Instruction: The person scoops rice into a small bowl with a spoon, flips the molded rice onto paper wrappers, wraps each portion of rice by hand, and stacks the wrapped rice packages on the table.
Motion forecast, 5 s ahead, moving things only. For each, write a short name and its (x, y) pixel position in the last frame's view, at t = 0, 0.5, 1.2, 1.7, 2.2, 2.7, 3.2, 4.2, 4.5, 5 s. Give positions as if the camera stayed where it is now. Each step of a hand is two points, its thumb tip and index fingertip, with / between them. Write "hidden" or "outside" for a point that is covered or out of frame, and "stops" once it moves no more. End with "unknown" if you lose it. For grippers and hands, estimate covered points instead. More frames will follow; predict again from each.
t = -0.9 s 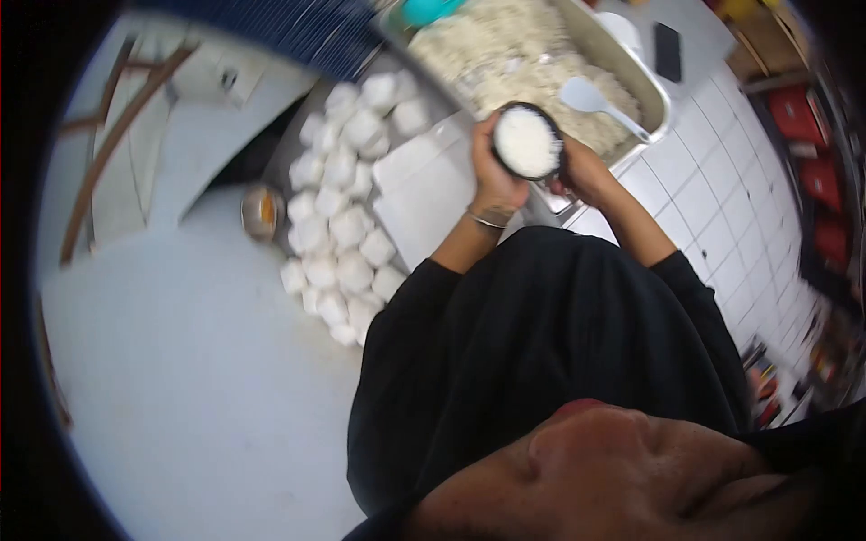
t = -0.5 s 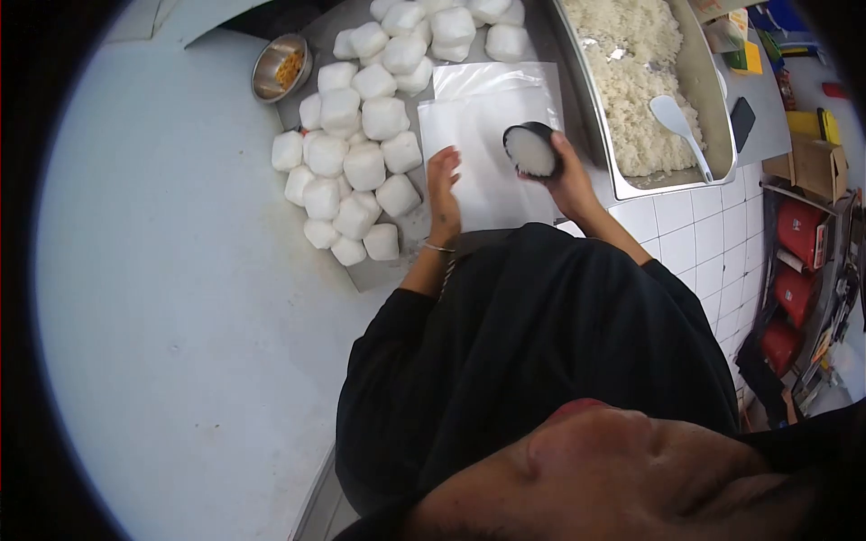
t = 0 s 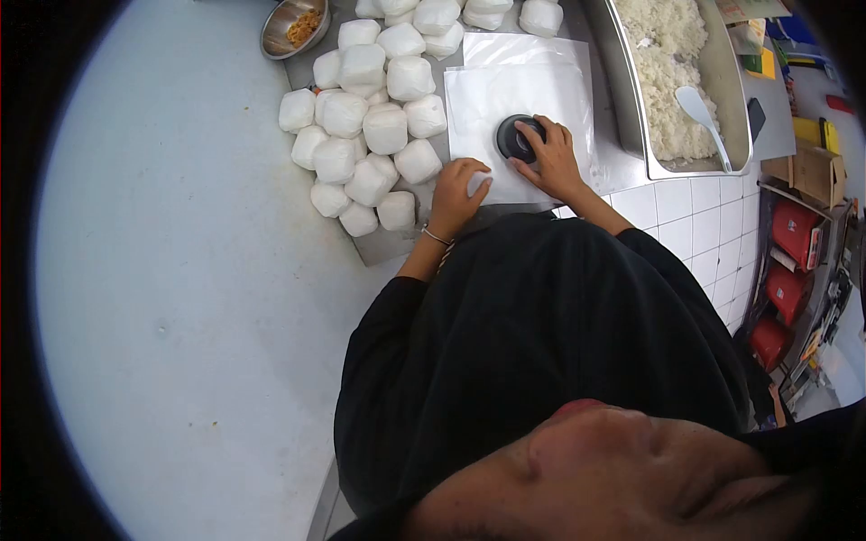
small black bowl: (520, 138) (576, 75) stops
molded rice portion: (541, 132) (521, 139) (521, 139) (521, 139) (518, 155) stops
left hand: (490, 181)/(484, 170) (492, 172)/(483, 164) (488, 193)/(487, 187) (493, 184)/(493, 177) (469, 197)/(488, 182) (472, 152)/(459, 170) (477, 157)/(474, 142) (504, 180)/(517, 167) (505, 183)/(518, 167) (503, 198)/(514, 186)
right hand: (515, 160)/(518, 124) (552, 148)/(567, 120) (555, 199)/(553, 188) (554, 184)/(555, 168) (573, 199)/(559, 186) (567, 158)/(572, 168) (545, 169)/(542, 143) (535, 135)/(526, 124) (529, 146)/(515, 136) (521, 192)/(512, 164)

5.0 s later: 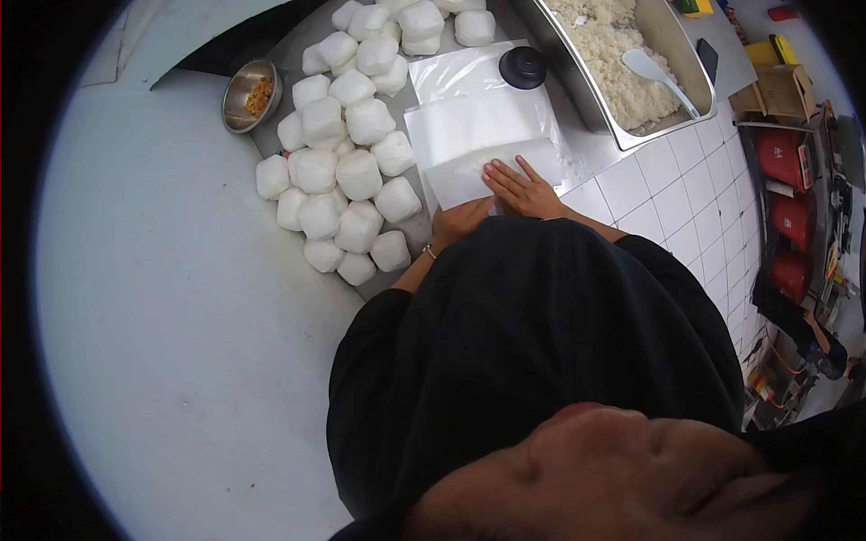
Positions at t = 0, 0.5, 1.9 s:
left hand: (487, 212)/(493, 197) (482, 208)/(473, 171) (460, 179)/(449, 174)
right hand: (503, 201)/(485, 176) (523, 192)/(515, 163) (519, 168)/(518, 156)

